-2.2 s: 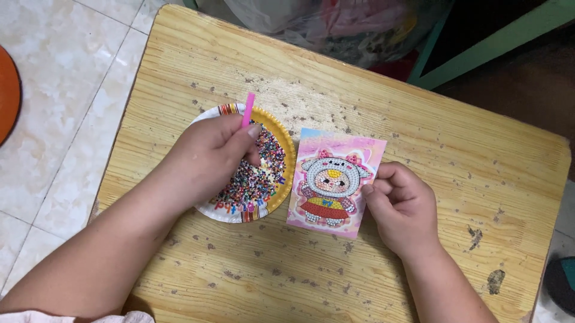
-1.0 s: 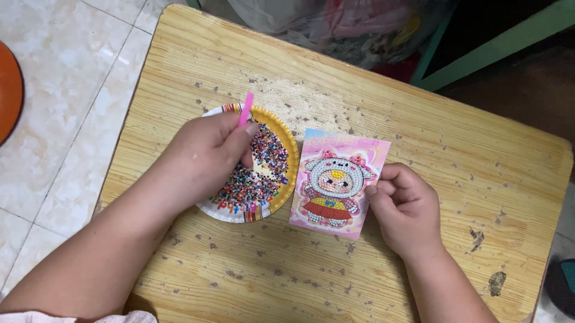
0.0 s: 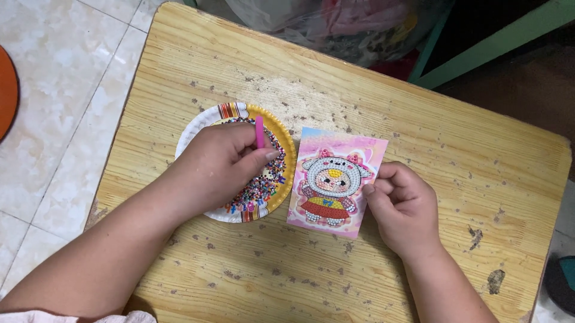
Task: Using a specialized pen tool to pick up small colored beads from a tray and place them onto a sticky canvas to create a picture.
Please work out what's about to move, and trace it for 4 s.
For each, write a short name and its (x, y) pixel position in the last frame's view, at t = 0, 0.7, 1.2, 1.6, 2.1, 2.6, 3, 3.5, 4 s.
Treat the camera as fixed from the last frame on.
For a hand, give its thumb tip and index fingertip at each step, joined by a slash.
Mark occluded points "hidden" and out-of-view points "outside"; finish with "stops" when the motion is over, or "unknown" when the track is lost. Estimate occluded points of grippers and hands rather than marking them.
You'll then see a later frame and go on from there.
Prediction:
pink applicator pen: (261, 135) (252, 134) (241, 124) (242, 122) (245, 122) (242, 123) (252, 132) stops
left hand: (274, 152)/(256, 166) (264, 145)/(266, 145) (253, 134)/(254, 133) (258, 130)/(256, 135) (258, 128)/(260, 134) (250, 118)/(257, 131) (262, 129)/(257, 149) (263, 131)/(253, 149) (263, 131)/(250, 152)

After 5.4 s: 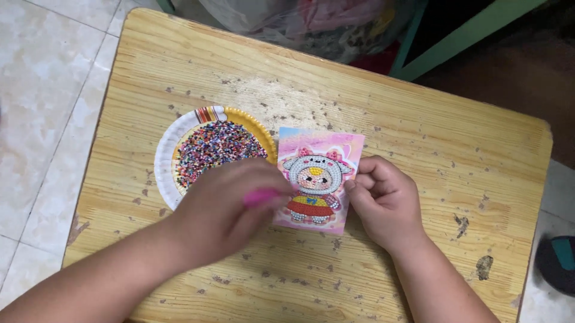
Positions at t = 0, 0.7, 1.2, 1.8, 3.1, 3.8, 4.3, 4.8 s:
pink applicator pen: (266, 196) (288, 213) (259, 193) (232, 128) (185, 103) (180, 91) (249, 163) (251, 163)
left hand: (278, 201)/(292, 190) (284, 213)/(305, 204) (280, 195)/(287, 180) (234, 136)/(217, 143) (204, 97)/(210, 116) (198, 93)/(178, 130) (253, 166)/(230, 180) (250, 166)/(232, 188)

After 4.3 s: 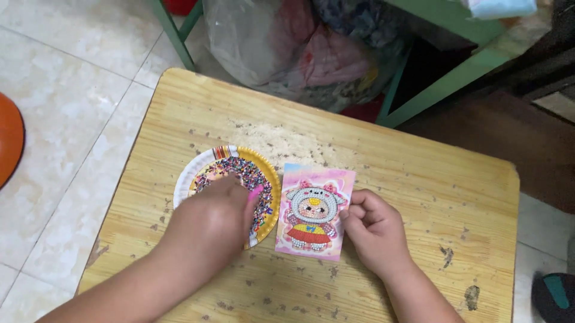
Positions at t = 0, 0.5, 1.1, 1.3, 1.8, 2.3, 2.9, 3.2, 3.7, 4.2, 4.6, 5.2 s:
pink applicator pen: (254, 194) (256, 194) (197, 142) (204, 141) (204, 164) (241, 208) (236, 195) (228, 193) (208, 173) (232, 220) (228, 219) (222, 225)
left hand: (258, 196)/(237, 208) (255, 196)/(238, 215) (209, 122)/(221, 149) (213, 131)/(221, 148) (212, 169)/(221, 175) (245, 213)/(230, 217) (240, 202)/(234, 191) (231, 201)/(226, 196) (216, 179)/(217, 175) (237, 223)/(243, 219) (212, 230)/(232, 213) (221, 229)/(203, 232)
right hand: (343, 211)/(339, 206) (345, 210)/(342, 205) (349, 211)/(346, 203) (349, 210)/(346, 202) (350, 213)/(348, 206) (349, 214)/(347, 207) (351, 215)/(349, 206) (352, 215)/(350, 207) (351, 216)/(351, 209) (350, 214)/(348, 208) (345, 213)/(343, 209) (344, 215)/(339, 209)

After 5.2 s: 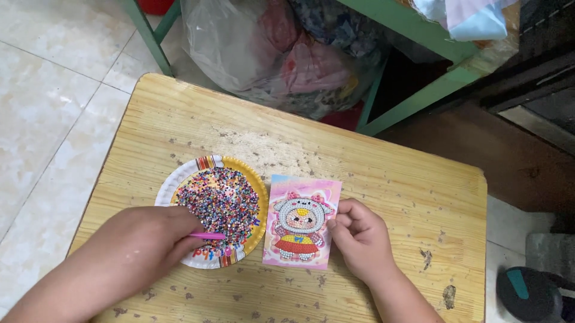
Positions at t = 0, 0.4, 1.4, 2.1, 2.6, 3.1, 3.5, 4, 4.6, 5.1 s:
pink applicator pen: (207, 236) (225, 234) (179, 169) (164, 165) (171, 215) (172, 216) (188, 218) (282, 245) (285, 242) (285, 239)
left hand: (205, 240)/(185, 244) (223, 241)/(209, 246) (189, 171)/(190, 173) (179, 172)/(179, 170) (189, 219)/(184, 209) (187, 219)/(183, 209) (206, 227)/(197, 212) (296, 242)/(295, 238) (299, 239)/(301, 232) (298, 238)/(300, 229)
right hand: (330, 220)/(324, 215) (330, 221)/(324, 215) (337, 220)/(336, 213) (336, 217)/(335, 210) (335, 217)/(335, 210) (335, 217)/(334, 210) (331, 217)/(330, 213) (325, 217)/(323, 213) stops

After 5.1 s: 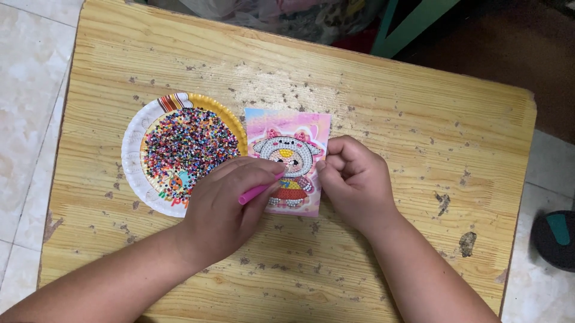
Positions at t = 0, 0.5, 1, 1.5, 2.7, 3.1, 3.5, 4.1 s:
pink applicator pen: (260, 188) (260, 190) (260, 186) (238, 182) (42, 128) (46, 127) (51, 125) (60, 123)
left hand: (276, 187)/(277, 177) (278, 188)/(276, 180) (276, 187)/(277, 175) (258, 187)/(258, 177) (71, 125)/(71, 123) (73, 124)/(72, 120) (79, 124)/(75, 118) (92, 124)/(83, 115)

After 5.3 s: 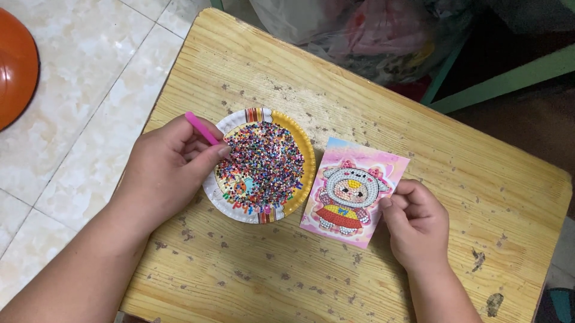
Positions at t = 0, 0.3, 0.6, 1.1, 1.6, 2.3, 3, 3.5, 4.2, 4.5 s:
pink applicator pen: (206, 132) (208, 134) (209, 135) (204, 132) (306, 239) (328, 229) (227, 153) (179, 146) (195, 148) (197, 162)
pink cartoon picture card: (353, 193) (353, 193) (352, 193) (353, 193) (345, 193) (341, 192) (344, 192) (346, 193) (344, 194) (338, 200)
left hand: (227, 149)/(220, 145) (229, 152)/(222, 148) (230, 152)/(225, 150) (227, 149)/(221, 142) (316, 229)/(334, 222) (337, 220)/(353, 216) (262, 157)/(262, 141) (198, 154)/(199, 145) (204, 158)/(215, 133) (206, 169)/(207, 166)
right hand: (386, 199)/(384, 192) (386, 200)/(385, 192) (386, 200)/(385, 192) (385, 199)/(384, 193) (378, 197)/(373, 191) (373, 197)/(372, 198) (375, 197)/(374, 191) (378, 200)/(377, 192) (376, 201)/(375, 193) (372, 204)/(368, 196)

